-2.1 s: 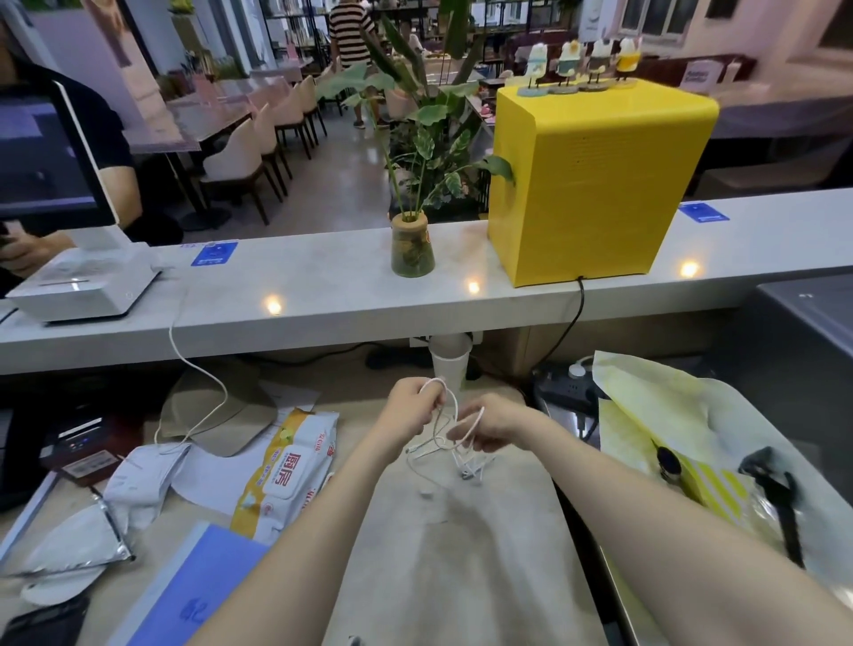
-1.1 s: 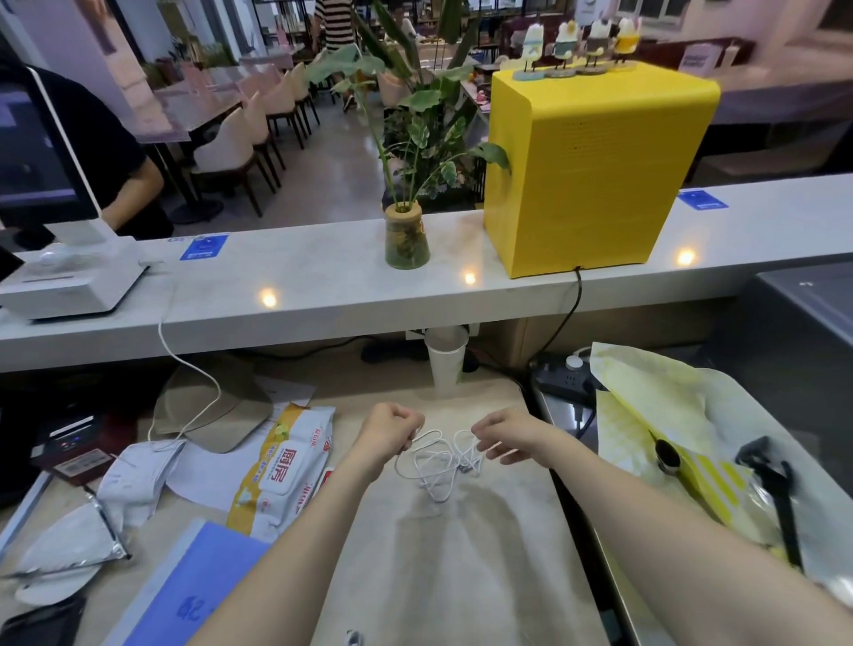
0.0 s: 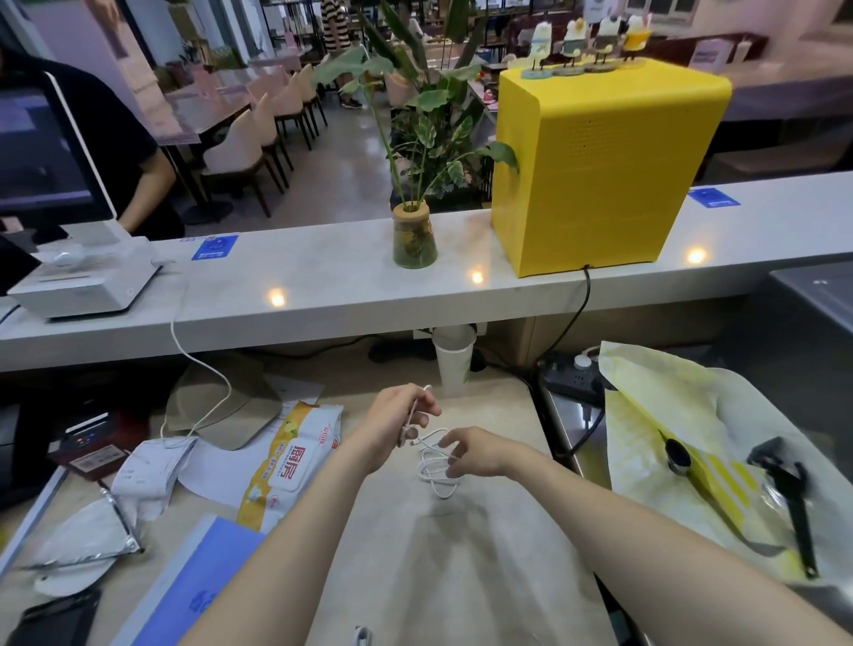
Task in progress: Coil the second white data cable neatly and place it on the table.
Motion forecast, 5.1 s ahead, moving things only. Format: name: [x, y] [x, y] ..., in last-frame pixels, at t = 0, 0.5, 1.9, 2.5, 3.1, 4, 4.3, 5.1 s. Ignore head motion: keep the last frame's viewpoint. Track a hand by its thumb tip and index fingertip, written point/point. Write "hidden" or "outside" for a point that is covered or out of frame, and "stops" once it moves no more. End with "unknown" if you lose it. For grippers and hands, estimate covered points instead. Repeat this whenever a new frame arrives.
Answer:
left hand: [422, 398]/[430, 402] [421, 409]/[435, 418] [420, 394]/[427, 407] [414, 401]/[433, 412] [431, 422]/[448, 441] [419, 411]/[430, 424] [421, 426]/[429, 440] [440, 423]/[448, 442]
right hand: [449, 473]/[442, 448] [441, 457]/[445, 458] [473, 466]/[466, 467] [450, 443]/[441, 450] [446, 426]/[451, 425] [466, 501]/[477, 505] [450, 487]/[457, 493] [448, 432]/[459, 443]

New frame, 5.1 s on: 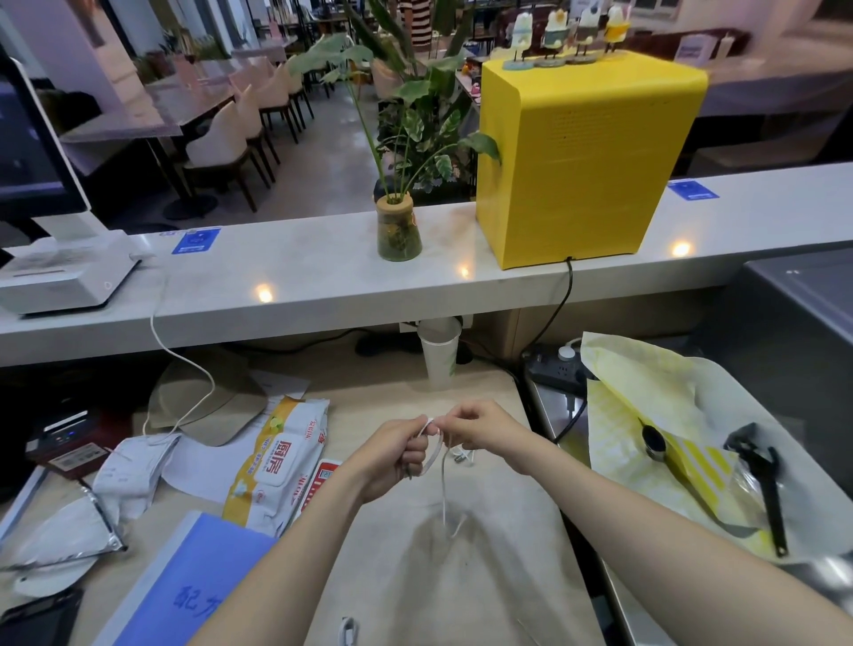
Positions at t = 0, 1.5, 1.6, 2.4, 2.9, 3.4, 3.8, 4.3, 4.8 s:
white data cable: [431, 446] [426, 439] [428, 442] [436, 448] [437, 431] [431, 433] [434, 439] [442, 443] [445, 469]
left hand: [424, 415]/[433, 433] [414, 415]/[423, 438] [416, 414]/[420, 438] [427, 419]/[433, 441] [413, 418]/[437, 442] [408, 412]/[424, 449] [418, 418]/[430, 451] [419, 433]/[423, 452] [424, 453]/[426, 478]
right hand: [431, 423]/[443, 434] [433, 431]/[443, 436] [434, 433]/[440, 429] [439, 439]/[442, 444] [448, 423]/[450, 427] [440, 418]/[444, 425] [439, 424]/[460, 440] [446, 410]/[461, 455] [453, 442]/[460, 472]

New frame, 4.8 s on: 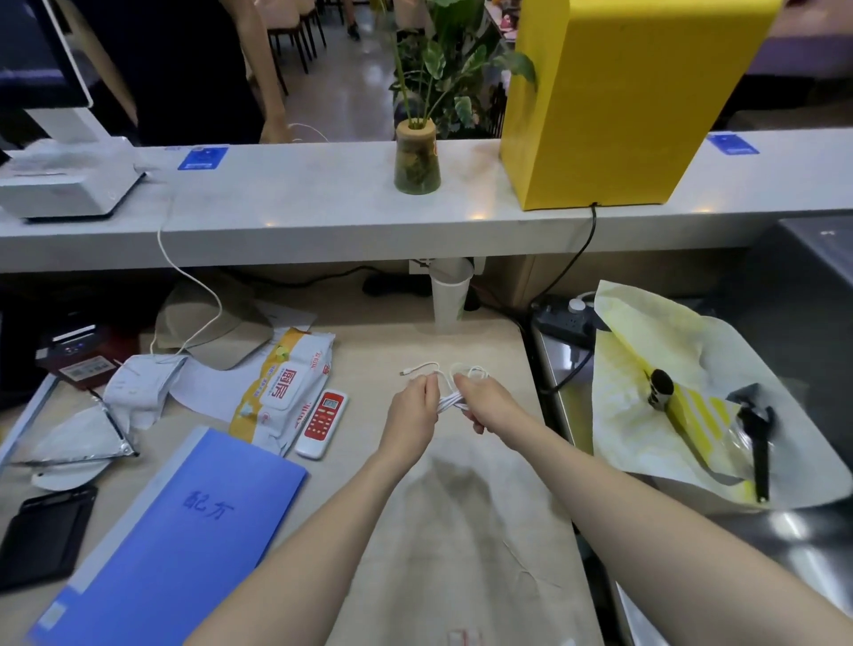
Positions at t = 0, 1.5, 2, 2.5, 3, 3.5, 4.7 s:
white data cable: [449, 401] [477, 477] [479, 480] [486, 487] [491, 498] [468, 463] [444, 469]
thin white twist tie: [514, 555] [515, 558] [527, 560] [499, 526] [491, 524] [461, 442] hidden
left hand: [429, 385]/[430, 407] [459, 455]/[451, 478] [462, 457]/[455, 477] [471, 468]/[476, 496] [479, 478]/[487, 509] [451, 442]/[450, 469] [433, 451]/[426, 476]
right hand: [458, 376]/[464, 405] [527, 567]/[533, 571] [520, 536]/[521, 540] [504, 494]/[500, 491] [488, 488]/[485, 486] [481, 477]/[475, 496] [460, 467]/[459, 472]

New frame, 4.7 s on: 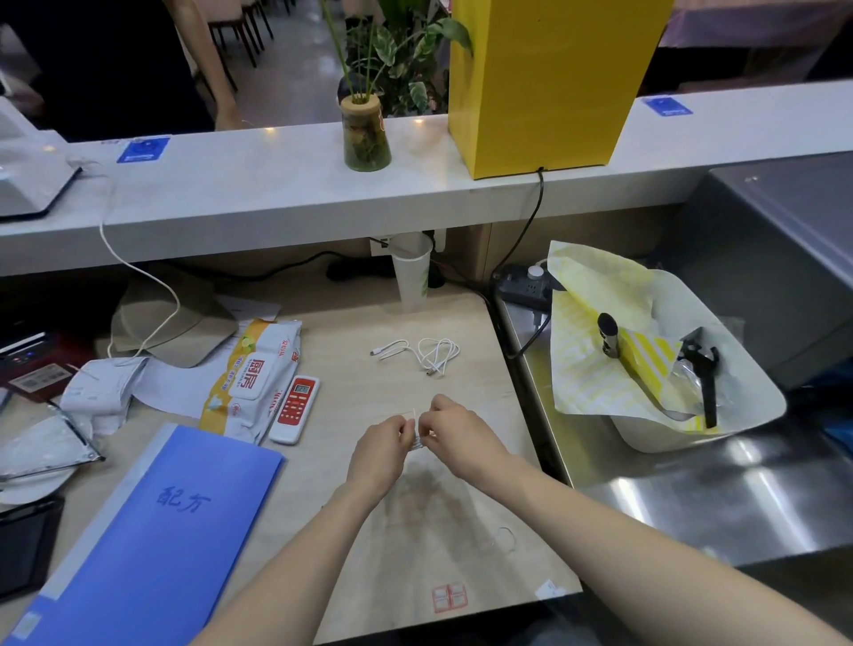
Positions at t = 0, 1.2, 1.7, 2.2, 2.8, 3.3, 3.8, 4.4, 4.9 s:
white data cable: [416, 436] [423, 438] [425, 440] [428, 443] [414, 444] [417, 422] [421, 420] stops
left hand: [404, 421]/[399, 445] [438, 444]/[446, 437] [436, 446]/[440, 441] [436, 453]/[437, 448] [422, 431]/[435, 439] [428, 429]/[434, 421] [416, 394]/[430, 409] [428, 436]/[434, 411] [427, 425]/[435, 409]
right hand: [430, 431]/[430, 436] [440, 432]/[440, 436] [438, 433]/[442, 431] [442, 436]/[438, 438] [435, 430]/[432, 431] [427, 418]/[430, 420] [435, 419]/[434, 425] [430, 419]/[430, 422] [433, 413]/[436, 419]

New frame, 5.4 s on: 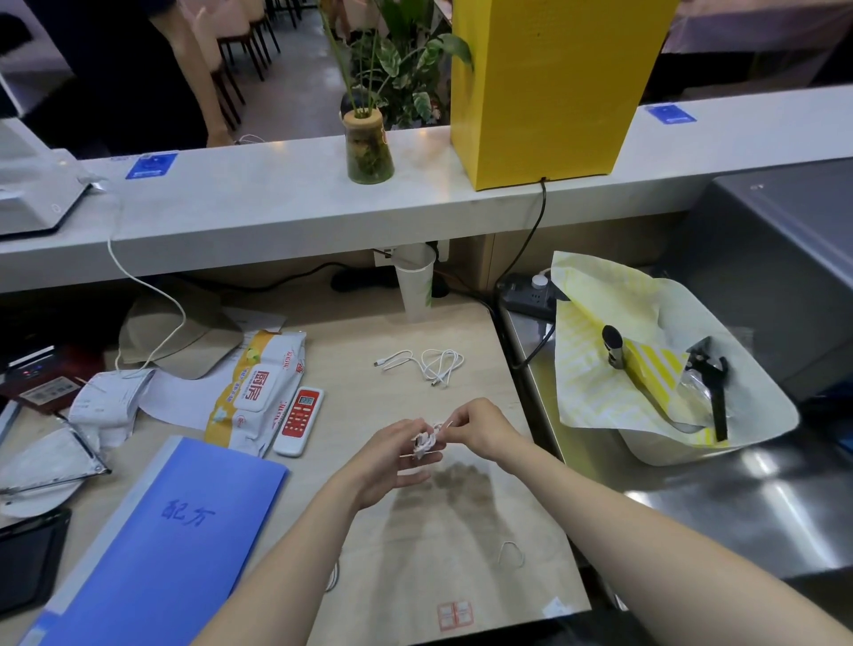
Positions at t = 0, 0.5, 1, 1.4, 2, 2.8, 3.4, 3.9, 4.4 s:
white data cable: [425, 441] [430, 435] [428, 435] [420, 434] [416, 441] [403, 464] [383, 540] [393, 543] [399, 544]
thin white twist tie: [441, 428] [434, 437] [434, 436] [445, 420] [422, 441] [406, 465] hidden hidden hidden
left hand: [426, 420]/[434, 435] [434, 441]/[440, 432] [430, 444]/[435, 429] [424, 440]/[429, 430] [419, 444]/[428, 441] [399, 461]/[410, 456] [364, 536]/[386, 525] [376, 545]/[396, 531] [365, 529]/[380, 532]
right hand: [434, 437]/[443, 438] [431, 439]/[444, 444] [436, 439]/[438, 442] [435, 422]/[440, 423] [423, 431]/[425, 424] [413, 463]/[415, 466] [391, 538]/[399, 541] [410, 534]/[413, 541] [417, 520]/[425, 531]

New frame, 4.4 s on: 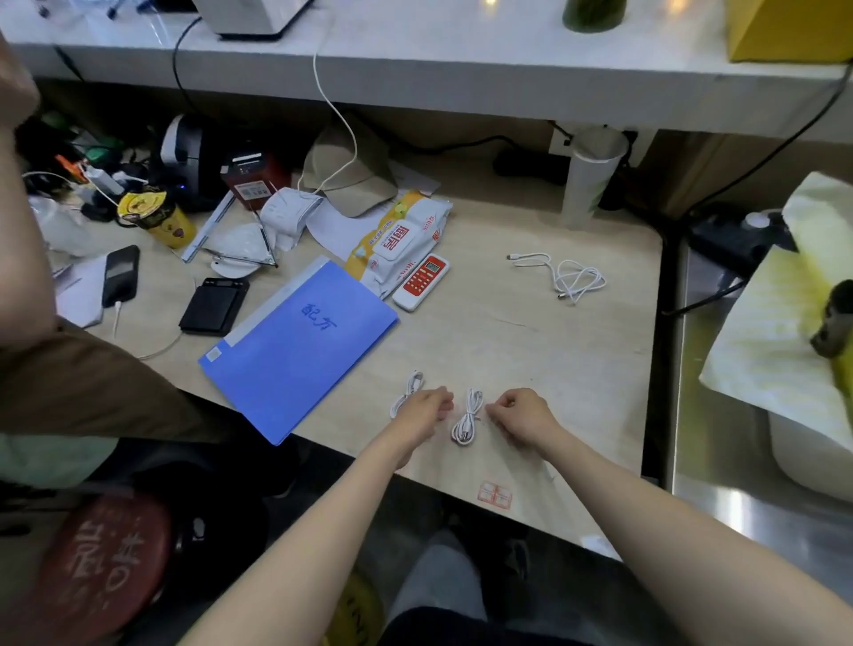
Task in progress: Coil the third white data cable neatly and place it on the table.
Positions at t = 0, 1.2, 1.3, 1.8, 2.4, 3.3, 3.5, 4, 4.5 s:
white data cable: [569, 277] [569, 277] [564, 276] [561, 279] [560, 295] [555, 296] [555, 300] [563, 290] [559, 265]
left hand: [445, 389]/[456, 399] [539, 272]/[549, 281] [543, 271]/[554, 280] [547, 286]/[556, 293] [564, 311]/[564, 292] [547, 288]/[558, 286] [541, 283]/[549, 279] [569, 292]/[571, 286] [568, 225]/[566, 248]
right hand: [492, 407]/[496, 419] [600, 293]/[601, 289] [602, 284]/[605, 278] [582, 293]/[584, 289] [568, 280]/[576, 289] [560, 341]/[561, 340] [567, 319]/[568, 322] [584, 272]/[586, 272] [567, 228]/[565, 234]

